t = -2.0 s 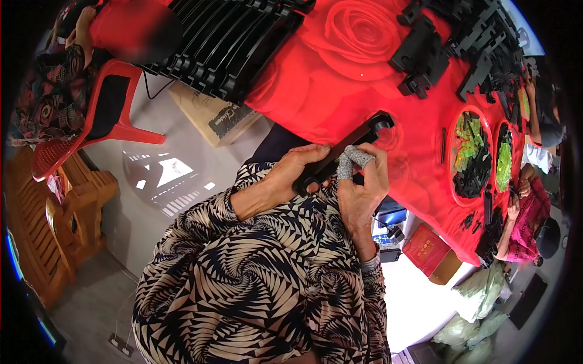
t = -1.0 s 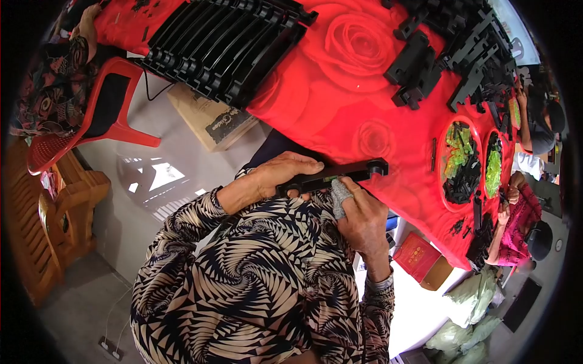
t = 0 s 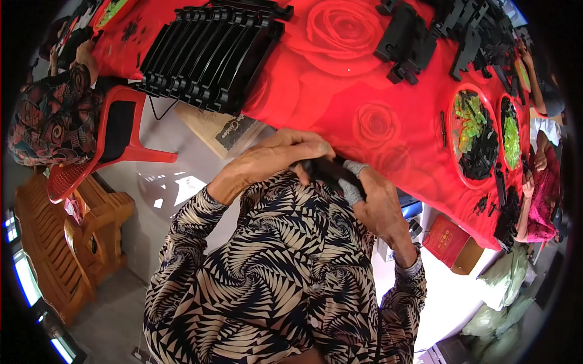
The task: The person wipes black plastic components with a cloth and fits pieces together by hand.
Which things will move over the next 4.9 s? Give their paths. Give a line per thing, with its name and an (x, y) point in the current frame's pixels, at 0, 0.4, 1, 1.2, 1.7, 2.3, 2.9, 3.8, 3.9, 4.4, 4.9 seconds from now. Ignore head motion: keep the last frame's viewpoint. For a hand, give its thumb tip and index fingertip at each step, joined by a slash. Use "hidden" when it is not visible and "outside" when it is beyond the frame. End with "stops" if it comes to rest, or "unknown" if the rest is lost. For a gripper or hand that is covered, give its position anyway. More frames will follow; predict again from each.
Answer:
long black plastic housing: (332, 170) (335, 159) (338, 148) (344, 143) (351, 163) (360, 173) (347, 127) (344, 139) stops
left hand: (328, 146)/(330, 158) (332, 157)/(330, 146) (315, 129)/(317, 126) (321, 124)/(326, 124) (322, 130)/(331, 153) (341, 168)/(342, 182) (326, 126)/(347, 138) (327, 140)/(344, 158) (326, 138)/(343, 157) (324, 140)/(342, 159) (322, 141)/(340, 159)
right hand: (358, 196)/(353, 172) (356, 182)/(360, 167) (375, 169)/(392, 145) (368, 175)/(372, 154) (356, 192)/(356, 173) (352, 207)/(356, 196) (389, 154)/(414, 137) (448, 187)/(460, 180) (473, 180)/(485, 174) (470, 168)/(473, 161) (449, 117)/(455, 119)

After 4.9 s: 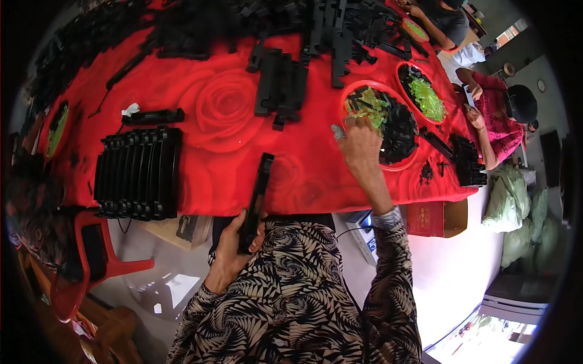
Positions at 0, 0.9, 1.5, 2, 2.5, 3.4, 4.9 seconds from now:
long black plastic housing: (257, 202) (255, 202) (257, 203) (259, 205) (255, 176) (248, 177) (259, 210)
red bowl of green and black parts: (380, 126) (381, 143) stops
small black plastic strip: hidden hidden hidden hidden (289, 204) (272, 212) (285, 208)
left hand: (241, 210)/(263, 216) (240, 208)/(261, 215) (240, 211)/(262, 217) (243, 215)/(264, 220) (273, 222)/(261, 201) (266, 219)/(254, 202) (244, 212)/(262, 224)
right hand: (340, 129)/(347, 126) (367, 191)/(371, 179) (363, 155)/(362, 145) (365, 157)/(364, 149) (295, 210)/(294, 188) (298, 210)/(297, 188) (294, 204)/(295, 173)

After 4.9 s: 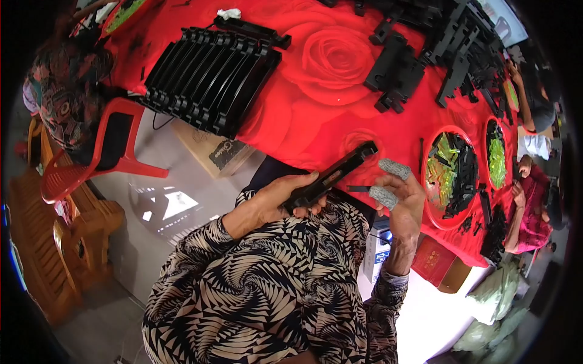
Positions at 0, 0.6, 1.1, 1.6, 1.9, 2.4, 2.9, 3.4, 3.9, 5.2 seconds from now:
long black plastic housing: (331, 177) (324, 179) (323, 180) (322, 180) (324, 180) (326, 176) (334, 173) (334, 172) (330, 181) (310, 219)
small black plastic strip: (360, 189) (326, 184) (325, 184) (324, 185) (322, 185) hidden hidden hidden hidden hidden
left hand: (315, 171)/(325, 192) (308, 173)/(322, 183) (309, 174)/(322, 182) (309, 174)/(320, 184) (310, 175)/(320, 184) (317, 185)/(322, 185) (319, 189)/(315, 176) (320, 186)/(315, 178) (314, 188)/(311, 181) (304, 224)/(294, 215)
right hand: (373, 190)/(386, 161) (340, 178)/(346, 147) (338, 179)/(344, 148) (338, 179)/(341, 150) (340, 186)/(341, 151) (337, 187)/(346, 152) (339, 188)/(347, 174) (338, 190)/(345, 168) (355, 182)/(369, 158) (336, 232)/(335, 224)

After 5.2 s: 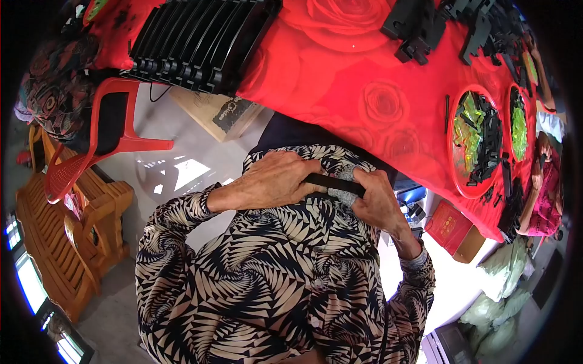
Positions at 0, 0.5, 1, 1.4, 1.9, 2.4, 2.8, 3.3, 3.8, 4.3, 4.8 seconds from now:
long black plastic housing: (326, 182) (329, 185) (324, 177) (325, 179) (324, 179) (322, 179) (325, 173) (328, 175) (322, 170) (325, 157) (333, 167)
left hand: (319, 189)/(308, 178) (327, 193)/(312, 182) (319, 185)/(310, 177) (321, 184)/(310, 177) (320, 184)/(308, 177) (323, 185)/(308, 177) (330, 180)/(311, 168) (318, 178)/(309, 173) (316, 175)/(309, 168) (324, 166)/(316, 154) (325, 173)/(324, 156)
right hand: (355, 196)/(354, 188) (351, 197)/(353, 189) (356, 198)/(356, 184) (354, 196)/(353, 179) (353, 196)/(353, 181) (348, 196)/(346, 179) (360, 192)/(353, 176) (370, 191)/(350, 171) (354, 158)/(346, 154) (351, 150)/(352, 144) (358, 162)/(360, 146)

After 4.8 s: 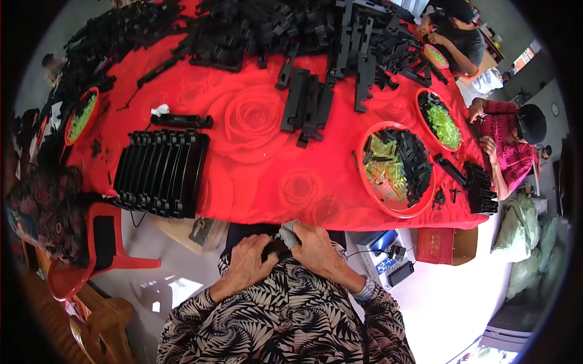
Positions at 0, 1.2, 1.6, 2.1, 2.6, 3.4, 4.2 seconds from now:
long black plastic housing: (276, 248) (277, 247) (279, 248) (277, 249) (268, 227) (258, 232) (262, 241)
left hand: (273, 254)/(268, 243) (273, 255)/(272, 245) (276, 256)/(275, 246) (276, 263)/(272, 235) (226, 231)/(224, 205) (242, 232)/(241, 215) (259, 248)/(259, 217)
right hand: (291, 238)/(289, 226) (288, 236)/(290, 230) (292, 241)/(292, 233) (292, 229)/(296, 224) (314, 215)/(312, 210) (281, 249)/(273, 228) (273, 250)/(269, 236)

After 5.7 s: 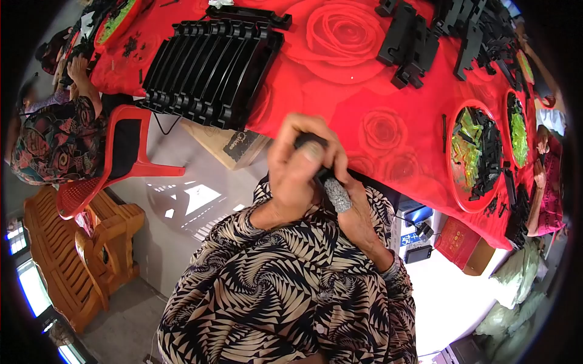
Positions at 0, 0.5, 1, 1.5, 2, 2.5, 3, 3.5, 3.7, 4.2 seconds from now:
long black plastic housing: (321, 166) (306, 157) (306, 161) (309, 164) (315, 160) (325, 143) (339, 147) (344, 152) (344, 146) (356, 140)
left hand: (320, 148)/(328, 138) (264, 106)/(287, 108) (276, 123)/(305, 125) (289, 137)/(310, 131) (278, 118)/(305, 119) (245, 93)/(276, 93) (268, 108)/(299, 105) (289, 127)/(301, 131) (288, 128)/(298, 128) (316, 174)/(324, 151)
right hand: (327, 182)/(321, 176) (330, 192)/(330, 168) (326, 191)/(325, 175) (325, 192)/(325, 181) (324, 193)/(331, 167) (350, 183)/(365, 158) (383, 172)/(392, 152) (392, 158)/(402, 140) (395, 158)/(411, 140) (379, 166)/(390, 153)

